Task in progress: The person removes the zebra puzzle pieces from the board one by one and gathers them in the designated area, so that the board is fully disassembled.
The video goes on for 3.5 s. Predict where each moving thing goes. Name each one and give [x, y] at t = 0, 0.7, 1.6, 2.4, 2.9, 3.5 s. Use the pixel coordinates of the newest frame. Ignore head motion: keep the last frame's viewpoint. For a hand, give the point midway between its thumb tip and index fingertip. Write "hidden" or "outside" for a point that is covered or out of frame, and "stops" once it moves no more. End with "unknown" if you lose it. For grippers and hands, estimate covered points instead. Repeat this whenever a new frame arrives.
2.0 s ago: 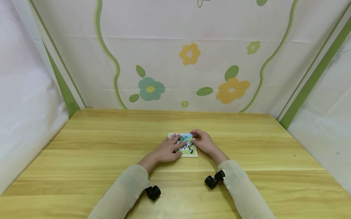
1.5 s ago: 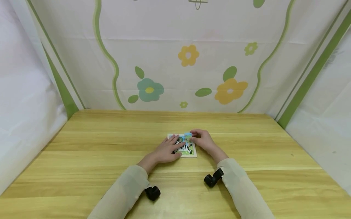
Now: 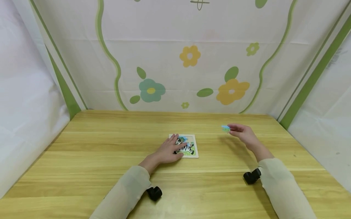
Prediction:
blue and green puzzle piece: [226, 128] [238, 131] [236, 136] [236, 137] [235, 137] hidden
right hand: [230, 129] [242, 132] [240, 136] [239, 136] [240, 130] [216, 127]

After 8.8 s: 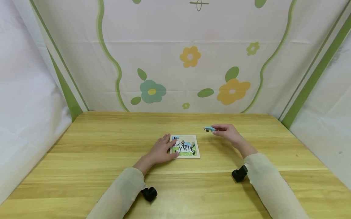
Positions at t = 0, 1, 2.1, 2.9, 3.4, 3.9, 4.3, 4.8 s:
blue puzzle piece with zebra mane: [209, 129] [229, 132] [225, 136] stops
right hand: [213, 130] [233, 132] [229, 137] [229, 136] [228, 133] [216, 127] [202, 128] [187, 134]

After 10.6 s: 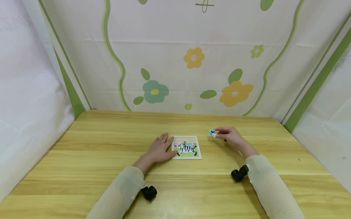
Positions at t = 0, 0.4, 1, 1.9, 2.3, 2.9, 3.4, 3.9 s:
right hand: [216, 133] [218, 136] [217, 137] [217, 137] [217, 136] [209, 134] [197, 143] [194, 148]

